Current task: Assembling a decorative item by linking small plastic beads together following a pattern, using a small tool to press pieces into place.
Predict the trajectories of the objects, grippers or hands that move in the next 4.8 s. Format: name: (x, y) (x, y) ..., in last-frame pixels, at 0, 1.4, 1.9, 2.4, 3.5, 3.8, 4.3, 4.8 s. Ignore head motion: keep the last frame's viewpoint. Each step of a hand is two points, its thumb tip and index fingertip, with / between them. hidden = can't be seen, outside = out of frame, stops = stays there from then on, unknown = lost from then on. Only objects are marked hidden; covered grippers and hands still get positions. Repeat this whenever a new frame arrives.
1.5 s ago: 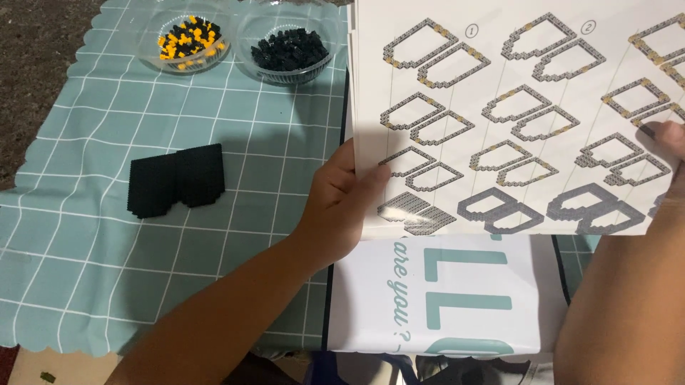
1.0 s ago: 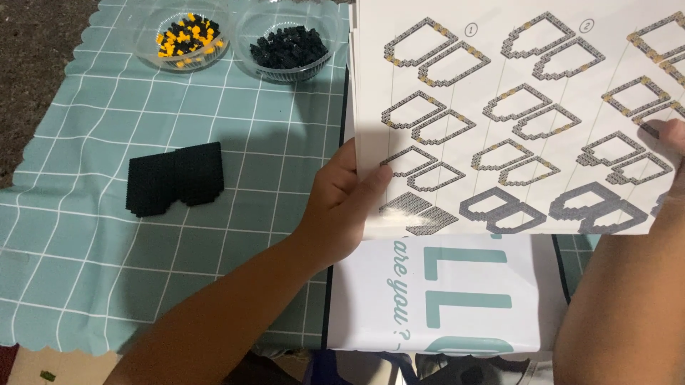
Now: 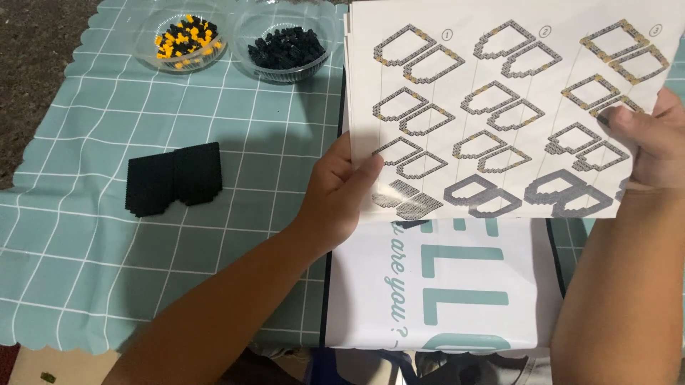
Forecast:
printed pattern instruction sheet: (503, 109) (507, 110) (504, 110) (500, 105) (479, 102) stops
left hand: (377, 159)/(389, 132) (379, 162)/(391, 132) (379, 164)/(390, 134) (380, 162)/(386, 134) (384, 161)/(369, 140) stops
right hand: (613, 112)/(606, 76) (618, 108)/(660, 76) unknown

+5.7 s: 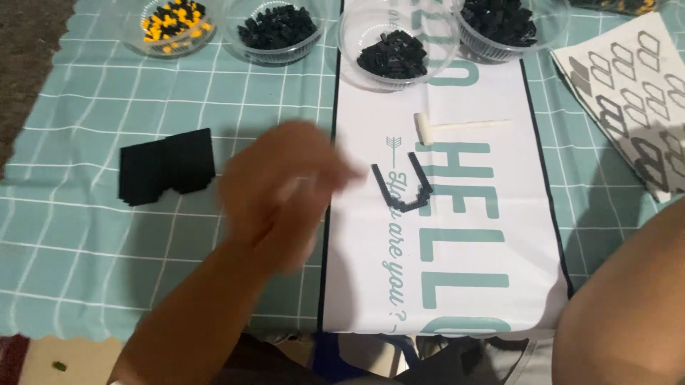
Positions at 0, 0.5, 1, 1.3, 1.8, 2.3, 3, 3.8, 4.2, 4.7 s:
U-shaped black bead frame: (405, 190) (405, 190) (405, 190) (405, 190) (405, 190) (405, 190) (413, 196) (370, 212) (371, 215) (375, 218)
tiny black bead piece: hidden hidden hidden hidden hidden hidden (425, 127) (399, 164) (398, 170) (391, 174)
left hand: (314, 176)/(346, 183) (250, 326)/(264, 311) (341, 160)/(329, 161) (348, 132)/(346, 116) (347, 153)/(349, 142) (345, 156)/(345, 142) (391, 203)/(365, 174) (374, 188)/(383, 184) (379, 188)/(374, 182) (378, 188)/(373, 185)
right hand: (526, 24)/(525, 29) (596, 56)/(599, 56) (589, 83)/(604, 74) (507, 96)/(510, 84) (291, 30)/(292, 25) (285, 21)/(291, 20) (426, 131)/(424, 118) (409, 167)/(402, 163) (409, 177)/(393, 167) (402, 180)/(391, 171)

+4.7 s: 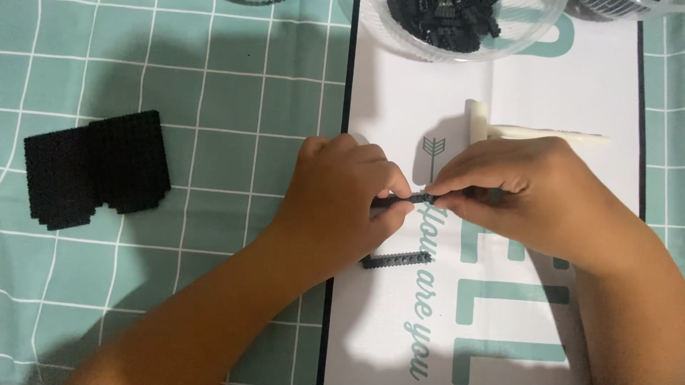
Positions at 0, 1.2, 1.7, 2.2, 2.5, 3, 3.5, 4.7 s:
U-shaped black bead frame: (392, 232) (394, 233) (392, 232) (391, 230) (391, 227) (394, 228) (387, 204) (390, 203)
small white plastic hammer: (518, 132) (518, 132) (518, 132) (518, 132) (518, 132) (518, 132) (515, 129) (476, 154)
tiny black bead piece: (427, 198) (422, 199) (423, 199) (423, 200) (421, 201) (431, 199) (418, 173) (406, 176)
left hand: (403, 207)/(397, 205) (406, 209)/(399, 206) (406, 208)/(400, 206) (406, 206)/(396, 209) (405, 206)/(395, 211) (406, 209)/(400, 204) (392, 187)/(390, 179) (386, 182)/(388, 184)
right hand: (443, 209)/(429, 196) (446, 206)/(435, 204) (439, 209)/(449, 221) (438, 210)/(449, 222) (438, 213)/(450, 228) (446, 215)/(433, 194) (573, 136)/(575, 117) (540, 144)/(534, 138)

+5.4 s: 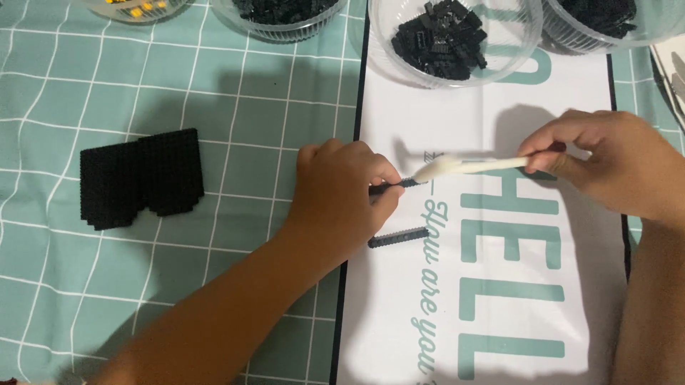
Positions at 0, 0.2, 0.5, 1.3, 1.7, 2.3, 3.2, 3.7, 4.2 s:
U-shaped black bead frame: (393, 214) (393, 213) (394, 214) (443, 217) (451, 188) (460, 179) (443, 178) (443, 176) (443, 209)
small white plastic hammer: (469, 166) (483, 164) (470, 166) (510, 150) stops
tiny black bead piece: (412, 182) (414, 180) (412, 183) (463, 165) (421, 128) (434, 110) (414, 113) (413, 116) (420, 155)
left hand: (395, 190)/(395, 189) (396, 190)/(395, 188) (396, 191)/(394, 190) (434, 197)/(443, 174) (422, 175)/(426, 148) (420, 164)/(430, 154) (415, 169)/(411, 178) (413, 175)/(416, 147) (417, 206)/(416, 192)
right hand: (533, 158)/(522, 155) (534, 157)/(522, 155) (533, 157)/(522, 155) (589, 132)/(580, 113) (482, 189)/(462, 169) (485, 176)/(476, 165) (675, 92)/outside (552, 146)/(540, 115) (584, 121)/(586, 98)

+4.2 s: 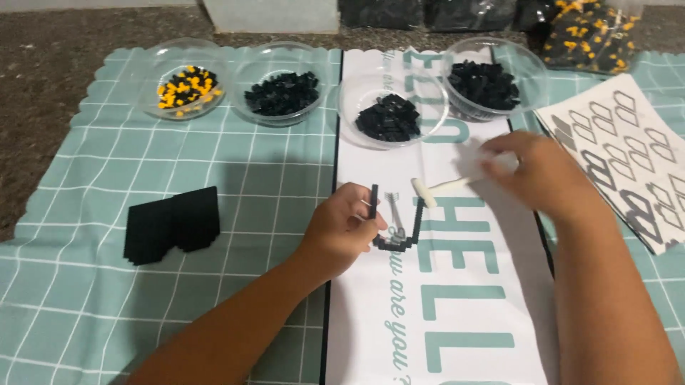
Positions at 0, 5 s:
U-shaped black bead frame: (395, 225) (390, 245)
left hand: (376, 223)/(376, 214) (373, 228)/(362, 214)

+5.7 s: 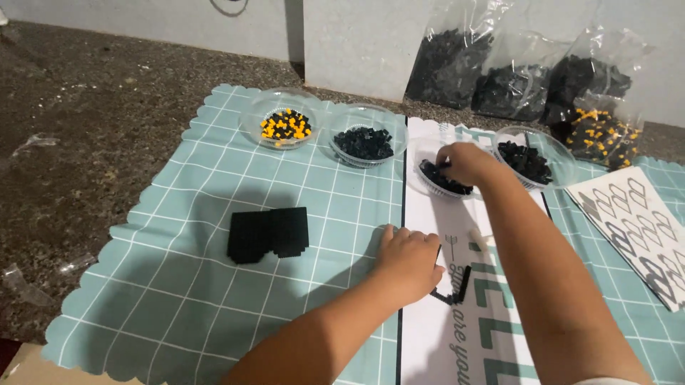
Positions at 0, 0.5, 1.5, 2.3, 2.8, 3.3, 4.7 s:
U-shaped black bead frame: (451, 282) (451, 282) (451, 292) (463, 301) (463, 301) (463, 302) (433, 273)
short black bead piece: hidden (460, 157) (459, 251) (454, 265) (454, 264) (453, 264) (452, 256)
left hand: (437, 266)/(430, 250) (442, 266)/(432, 249) (446, 268)/(440, 262) (451, 282)/(429, 293) (447, 283)/(429, 294) (448, 284)/(430, 292) (428, 251)/(427, 256)
right hand: (445, 172)/(437, 162) (459, 165)/(462, 145) (463, 262)/(462, 255) (462, 269)/(457, 261) (464, 271)/(458, 264) (463, 271)/(457, 264) (541, 249)/(539, 238)

